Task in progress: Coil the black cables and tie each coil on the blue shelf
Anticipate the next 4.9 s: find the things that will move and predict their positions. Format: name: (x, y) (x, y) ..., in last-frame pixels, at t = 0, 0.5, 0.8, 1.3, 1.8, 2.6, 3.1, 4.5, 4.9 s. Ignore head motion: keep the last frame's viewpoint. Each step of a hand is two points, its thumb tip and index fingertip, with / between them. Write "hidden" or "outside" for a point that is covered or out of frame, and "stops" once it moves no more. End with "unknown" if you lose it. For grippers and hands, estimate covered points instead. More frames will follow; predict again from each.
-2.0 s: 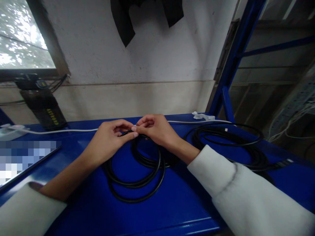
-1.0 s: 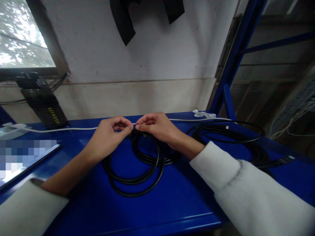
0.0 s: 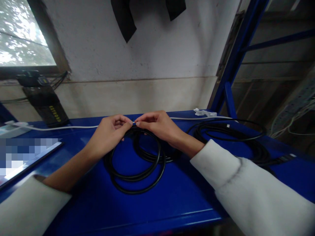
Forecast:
left hand: (137, 123)/(134, 126) (136, 124)/(135, 125) (137, 124)/(136, 126) (139, 125)/(138, 127) (139, 123)/(138, 127) (139, 123)/(137, 126) (141, 130)/(137, 126) (142, 135)/(143, 133) (142, 135)/(144, 135)
right hand: (136, 124)/(134, 125) (134, 126)/(134, 125) (134, 127)/(134, 127) (135, 126)/(137, 126) (135, 127)/(138, 126) (134, 125)/(133, 128) (136, 126)/(135, 128) (139, 126)/(139, 129) (139, 125)/(140, 130)

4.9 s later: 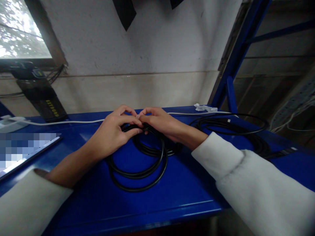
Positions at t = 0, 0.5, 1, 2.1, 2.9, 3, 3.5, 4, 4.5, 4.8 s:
left hand: (142, 129)/(144, 129) (141, 130)/(142, 131) (139, 124)/(138, 125) (138, 118)/(136, 121) (140, 119)/(139, 119) (140, 119)/(139, 119) (138, 118)/(136, 120) (138, 118)/(136, 121) (138, 118)/(135, 121) (136, 117)/(134, 120)

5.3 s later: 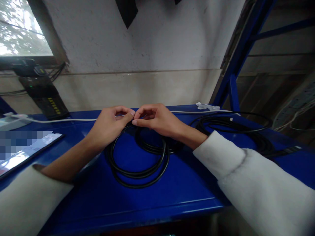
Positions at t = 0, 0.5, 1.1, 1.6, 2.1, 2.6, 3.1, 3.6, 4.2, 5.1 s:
left hand: (138, 114)/(136, 117) (144, 116)/(140, 115) (142, 118)/(138, 118) (140, 116)/(136, 118) (140, 115)/(136, 117) (141, 115)/(137, 117) (140, 114)/(136, 117) (141, 114)/(136, 116) (141, 116)/(135, 114) (144, 123)/(139, 120)
right hand: (132, 123)/(135, 122) (132, 123)/(135, 120) (132, 123)/(136, 119) (132, 123)/(135, 117) (132, 121)/(136, 120) (135, 118)/(138, 120) (135, 117)/(139, 119) (136, 116)/(141, 121) (138, 117)/(143, 118) (140, 119)/(141, 121)

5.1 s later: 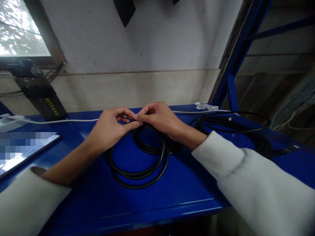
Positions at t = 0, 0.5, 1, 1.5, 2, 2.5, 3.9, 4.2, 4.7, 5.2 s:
coiled black cable: (137, 155) (136, 154) (136, 154) (137, 155) (136, 155) (137, 155) (136, 156) (137, 155) (138, 158) (126, 142)
left hand: (142, 123)/(137, 120) (139, 118)/(137, 120) (138, 117)/(136, 118) (139, 116)/(138, 116) (137, 116)/(134, 115) (139, 117)/(136, 115) (137, 114)/(136, 117) (138, 115)/(135, 118) (132, 113)/(131, 117) (90, 89)/(101, 105)
right hand: (138, 119)/(139, 121) (136, 115)/(135, 120) (134, 114)/(135, 117) (132, 116)/(138, 113) (134, 118)/(135, 117) (133, 118)/(136, 117) (134, 120)/(135, 119) (132, 129)/(135, 120) (132, 126)/(133, 125) (121, 124)/(123, 123)

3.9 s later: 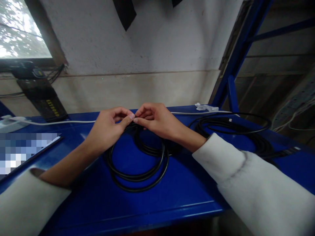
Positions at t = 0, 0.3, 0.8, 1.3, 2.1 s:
coiled black cable: (137, 157) (137, 157) (138, 159) (125, 143) (155, 122)
left hand: (138, 115)/(136, 119) (138, 116)/(135, 120) (132, 114)/(131, 118) (91, 91)/(101, 106) (102, 98)/(107, 117)
right hand: (134, 121)/(136, 120) (132, 130)/(135, 121) (132, 128)/(133, 126) (122, 126)/(123, 125) (146, 110)/(149, 107)

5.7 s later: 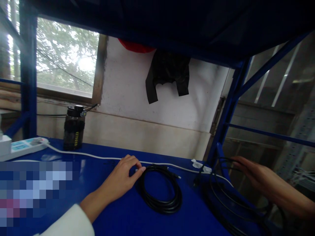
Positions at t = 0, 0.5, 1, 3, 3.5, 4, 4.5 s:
loosely looped black cable: hidden (257, 158) hidden hidden hidden (168, 179) (156, 166)
left hand: (144, 167)/(141, 172) (145, 168)/(142, 173) (140, 153)/(156, 174) unknown

